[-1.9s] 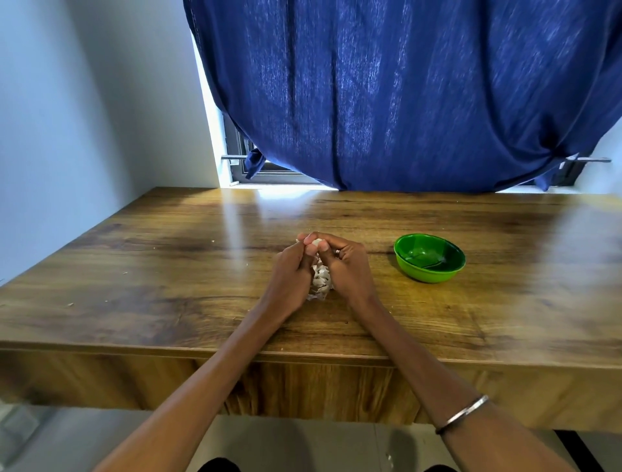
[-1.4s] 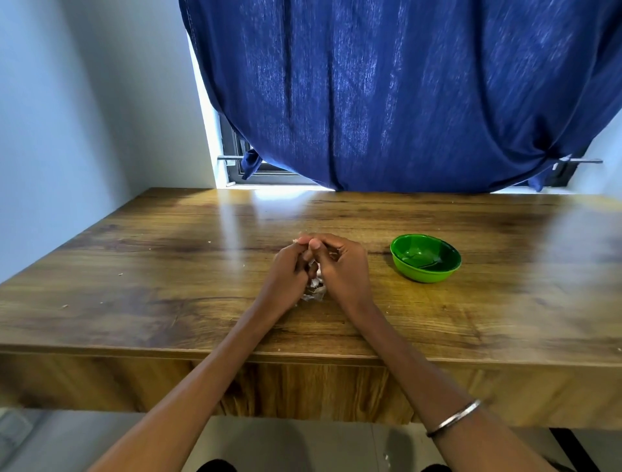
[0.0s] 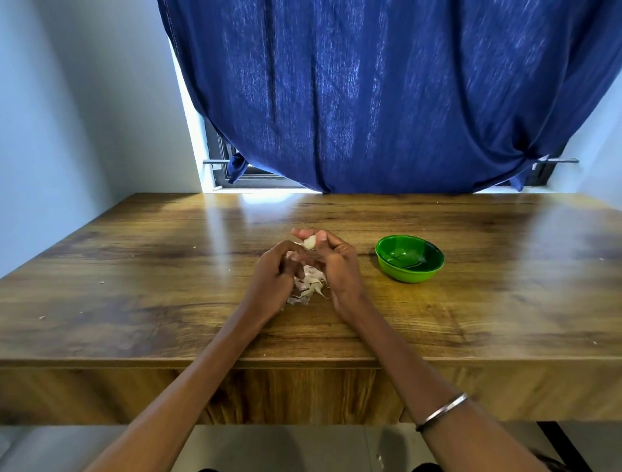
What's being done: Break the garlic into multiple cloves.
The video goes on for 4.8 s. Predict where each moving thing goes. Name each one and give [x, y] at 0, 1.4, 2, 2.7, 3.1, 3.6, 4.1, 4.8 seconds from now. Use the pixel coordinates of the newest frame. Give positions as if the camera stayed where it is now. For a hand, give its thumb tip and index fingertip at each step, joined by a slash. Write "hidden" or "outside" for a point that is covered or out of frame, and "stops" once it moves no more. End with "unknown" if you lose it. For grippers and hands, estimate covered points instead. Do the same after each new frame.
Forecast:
white garlic piece: [309, 242] [297, 251] [298, 249] [294, 249] [293, 251] [296, 253] [294, 252] [299, 249]
left hand: [295, 254]/[308, 258] [287, 253]/[292, 250] [291, 249]/[298, 248] [288, 249]/[291, 243] [284, 253]/[286, 245] [285, 256]/[289, 245] [288, 259]/[288, 251] [289, 255]/[296, 247]
right hand: [316, 235]/[298, 238] [306, 251]/[305, 247] [303, 250]/[304, 245] [306, 247]/[300, 239] [298, 255]/[298, 249] [302, 257]/[301, 252] [304, 255]/[300, 252] [308, 249]/[302, 250]

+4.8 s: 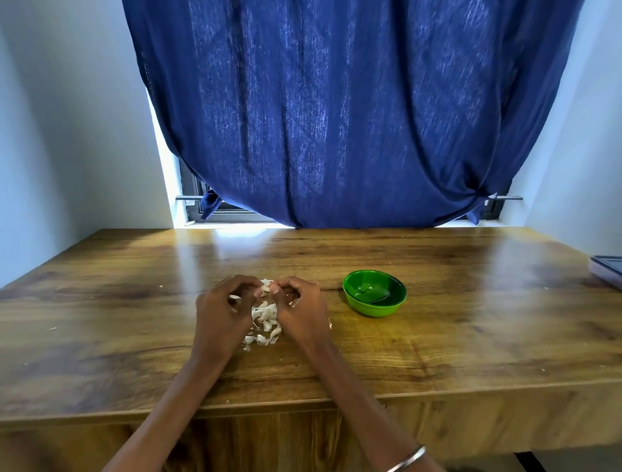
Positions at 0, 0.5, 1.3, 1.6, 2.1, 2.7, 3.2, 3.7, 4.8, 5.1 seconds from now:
white garlic piece: [266, 287] [261, 291] [257, 291] [254, 287] [257, 285] [256, 293] [256, 285] [254, 298] [265, 291] [257, 288]
left hand: [256, 293]/[263, 285] [259, 295]/[260, 288] [246, 296]/[252, 286] [249, 290]/[248, 285] [252, 290]/[256, 275] [254, 296]/[248, 295] [259, 285]/[259, 276] [253, 302]/[253, 292] [253, 296]/[266, 293] [250, 290]/[251, 284]
right hand: [275, 286]/[270, 288] [268, 291]/[262, 292] [265, 290]/[261, 289] [261, 285]/[258, 283] [264, 283]/[261, 285] [263, 290]/[257, 292] [266, 284]/[262, 282] [259, 301]/[261, 297] [264, 291]/[262, 293] [258, 292]/[259, 286]

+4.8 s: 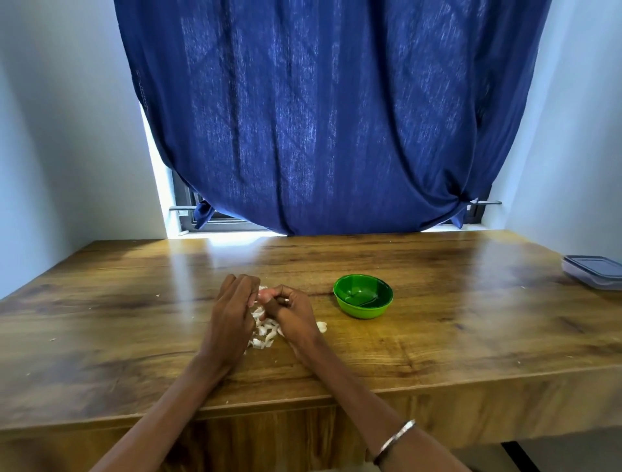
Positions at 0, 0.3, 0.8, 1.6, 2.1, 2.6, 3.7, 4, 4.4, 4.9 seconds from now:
left hand: [248, 301]/[260, 298] [245, 296]/[246, 290] [255, 294]/[246, 285] [255, 298]/[252, 285] [249, 301]/[249, 297] [254, 311]/[250, 302] [249, 301]/[252, 291] [254, 304]/[250, 298] [259, 307]/[259, 298] [260, 295]/[260, 280]
right hand: [259, 296]/[257, 298] [253, 298]/[254, 291] [251, 295]/[257, 293] [260, 303]/[254, 298] [252, 307]/[254, 303] [259, 307]/[262, 305] [256, 305]/[257, 300] [265, 303]/[262, 296] [267, 303]/[261, 295] [271, 295]/[274, 286]

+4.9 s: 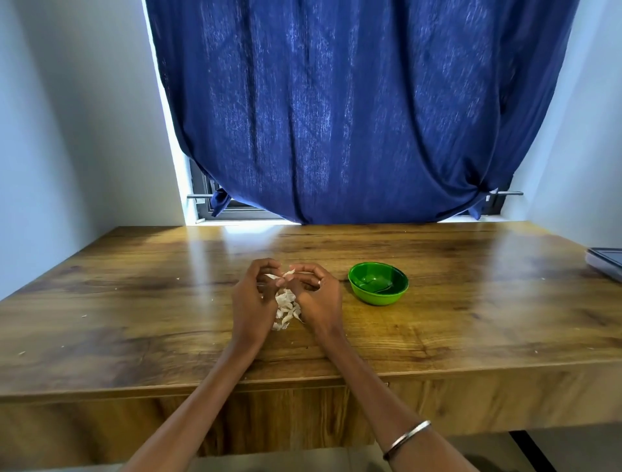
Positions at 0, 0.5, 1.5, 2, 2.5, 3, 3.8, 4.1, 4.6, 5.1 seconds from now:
left hand: [278, 280]/[277, 265] [280, 280]/[271, 265] [282, 282]/[280, 275] [276, 286]/[275, 281] [280, 283]/[271, 272] [274, 281]/[289, 273] [265, 291]/[282, 291] [269, 293]/[279, 298] [272, 289]/[276, 286] [264, 303]/[274, 293]
right hand: [288, 280]/[291, 272] [282, 280]/[285, 278] [281, 283]/[286, 285] [298, 290]/[287, 282] [284, 277]/[288, 278] [283, 278]/[289, 278] [289, 281]/[281, 279] [298, 284]/[282, 279] [281, 280]/[278, 280] [279, 289]/[279, 286]

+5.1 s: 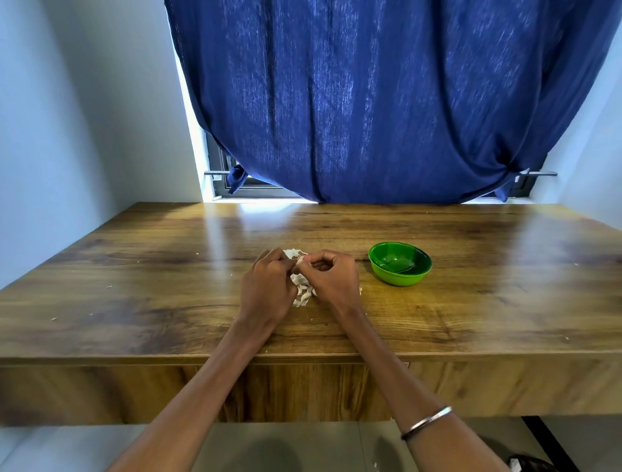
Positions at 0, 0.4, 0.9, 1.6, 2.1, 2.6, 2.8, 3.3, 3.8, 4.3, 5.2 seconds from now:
white garlic piece: [297, 261] [298, 263] [297, 258] [299, 257] [305, 257] [302, 260] [297, 260] [297, 253] [287, 254] [295, 255] [297, 251]
left hand: [284, 280]/[294, 270] [282, 280]/[301, 280] [285, 268]/[299, 266] [288, 259]/[292, 244] [299, 263]/[304, 258] [300, 261]/[305, 262] [296, 261]/[299, 262] [289, 249]/[295, 244] [283, 249]/[282, 244] [295, 251]/[291, 249] [297, 253]/[284, 234]
right hand: [299, 266]/[299, 263] [300, 265]/[296, 271] [302, 255]/[295, 260] [304, 257]/[304, 257] [307, 256]/[301, 259] [313, 262]/[304, 262] [310, 261]/[295, 255] [315, 266]/[304, 263] [318, 262]/[305, 253] [296, 255]/[296, 249] [304, 254]/[296, 254]

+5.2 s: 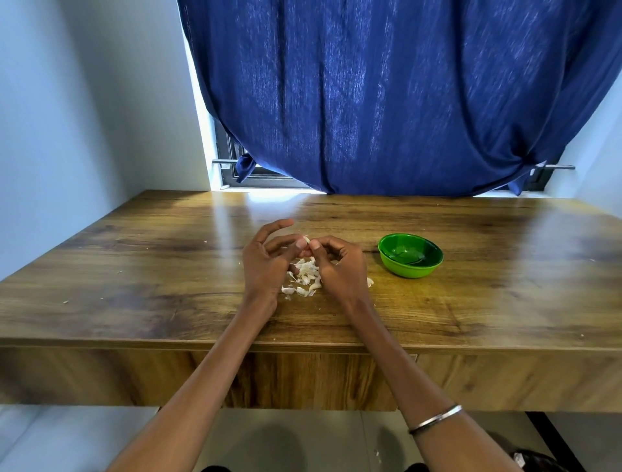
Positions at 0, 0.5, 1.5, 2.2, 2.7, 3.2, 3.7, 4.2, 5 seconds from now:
left hand: [306, 242]/[293, 223] [312, 244]/[295, 225] [313, 255]/[303, 241] [315, 253]/[298, 250] [318, 255]/[301, 249] [312, 250]/[313, 242] [308, 249]/[309, 241] [305, 248]/[296, 237] [308, 249]/[297, 237]
right hand: [313, 243]/[305, 243] [307, 245]/[310, 238] [302, 254]/[304, 242] [304, 250]/[306, 231] [304, 254]/[310, 229] [308, 247]/[310, 230] [312, 246]/[319, 226] [305, 246]/[320, 222] [307, 246]/[325, 227]

